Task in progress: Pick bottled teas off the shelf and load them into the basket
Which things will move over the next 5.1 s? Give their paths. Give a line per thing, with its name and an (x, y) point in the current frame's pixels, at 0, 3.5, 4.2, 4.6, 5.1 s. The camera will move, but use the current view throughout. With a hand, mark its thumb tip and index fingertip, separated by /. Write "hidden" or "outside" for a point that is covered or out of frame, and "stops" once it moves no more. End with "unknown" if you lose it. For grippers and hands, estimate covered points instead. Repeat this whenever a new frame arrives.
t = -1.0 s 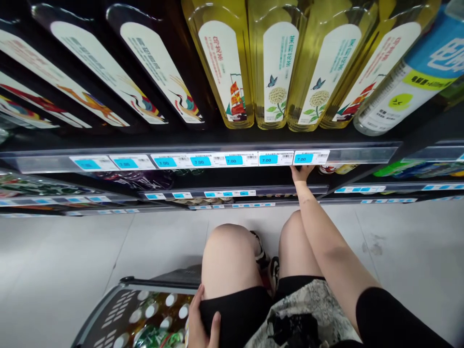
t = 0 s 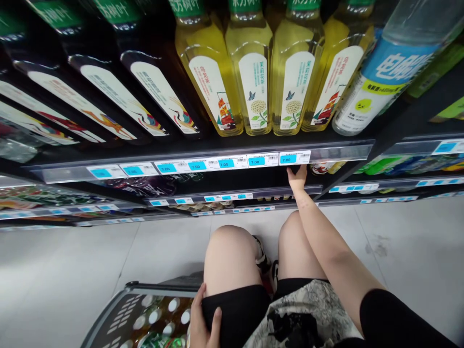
amber tea bottle with white illustrated label: hidden (256, 331) (266, 339) (260, 326) (254, 338)
left hand: (215, 307)/(204, 288) (193, 327)/(212, 309) (227, 296)/(239, 286) (238, 317)/(243, 281) (233, 321)/(242, 283)
right hand: (290, 166)/(299, 159) (284, 291)/(258, 313) outside/(264, 317) outside/(261, 301) outside/(259, 303)

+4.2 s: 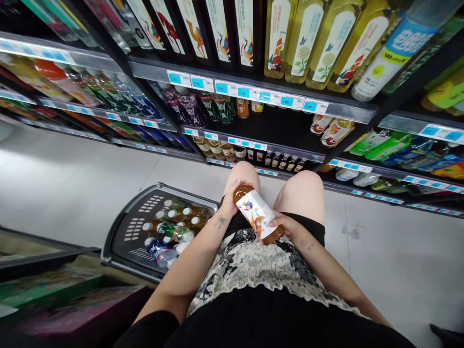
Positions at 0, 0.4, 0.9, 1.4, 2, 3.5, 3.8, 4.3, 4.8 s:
amber tea bottle with white illustrated label: (257, 213) (255, 204) (251, 206) stops
left hand: (239, 179)/(246, 183) (245, 189)/(249, 182) (241, 191)/(248, 183) (237, 188)/(249, 181) (229, 184)/(247, 180) stops
right hand: (268, 227)/(256, 210) (260, 227)/(257, 198) (261, 238)/(258, 193) (264, 244)/(258, 194) stops

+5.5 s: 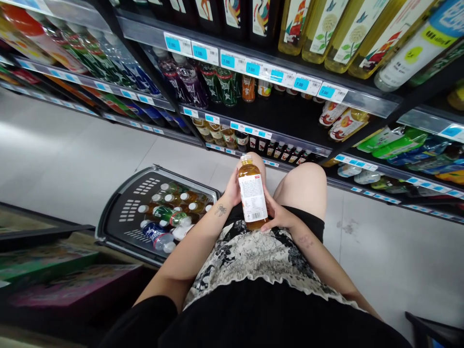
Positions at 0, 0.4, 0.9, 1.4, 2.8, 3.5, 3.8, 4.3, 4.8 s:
amber tea bottle with white illustrated label: (252, 193) (251, 193) (252, 194) (255, 191) (300, 125) (322, 118) (326, 122) (330, 121) (330, 121)
left hand: (238, 167)/(256, 169) (240, 167)/(256, 169) (241, 167)/(256, 169) (245, 170)/(256, 168) (259, 185)/(262, 184) (264, 189)/(269, 190) (266, 192)/(271, 192) (265, 194)/(268, 198) (258, 190)/(261, 194)
right hand: (263, 234)/(263, 184) (262, 232)/(264, 183) (262, 232)/(263, 184) (260, 217)/(261, 185) (292, 130)/(296, 130) (311, 120)/(326, 120) (314, 124)/(332, 124) (305, 134)/(317, 134) (306, 136)/(312, 133)

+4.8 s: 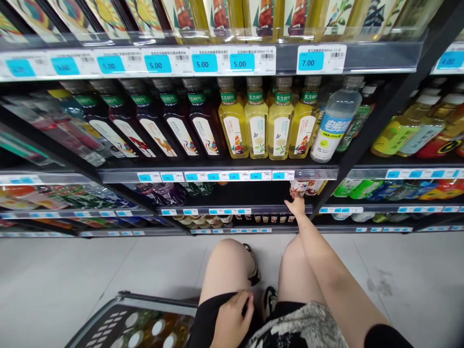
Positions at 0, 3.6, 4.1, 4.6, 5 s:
clear bottle with green label: hidden hidden (261, 318) (258, 308) (271, 322)
right hand: (287, 200)/(291, 195) (260, 282)/(257, 279) (254, 311)/(247, 328) (250, 336)/(249, 307) (279, 305)/(265, 342)

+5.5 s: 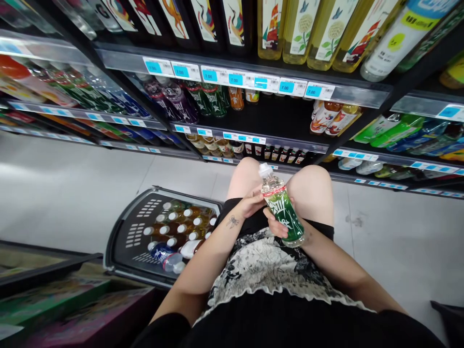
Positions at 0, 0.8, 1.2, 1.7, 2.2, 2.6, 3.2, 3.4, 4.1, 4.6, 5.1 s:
clear bottle with green label: (281, 208) (263, 191) (259, 190) (258, 185) (263, 190) (262, 190) stops
left hand: (266, 195)/(273, 188) (262, 186)/(273, 181) (250, 178)/(269, 180) (267, 194)/(261, 174) (265, 204)/(270, 179) (264, 201)/(268, 179) stops
right hand: (288, 194)/(268, 216) (279, 197)/(278, 191) (270, 210)/(264, 216) (295, 187)/(281, 194) (304, 185)/(282, 186) (297, 188)/(277, 190) (301, 183)/(280, 193) (302, 185)/(282, 195) (303, 185)/(283, 199) (305, 184)/(286, 201) (299, 183)/(282, 195)

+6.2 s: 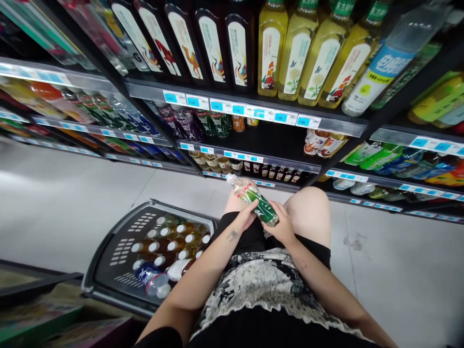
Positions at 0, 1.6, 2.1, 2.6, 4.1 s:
clear bottle with green label: (254, 200) (200, 129) (199, 127) stops
brown tea bottle with white cap and label: (181, 269) hidden hidden hidden (185, 254)
left hand: (259, 199)/(261, 194) (213, 131)/(198, 124) unknown
right hand: (265, 220)/(267, 200) (259, 214)/(256, 197) unknown

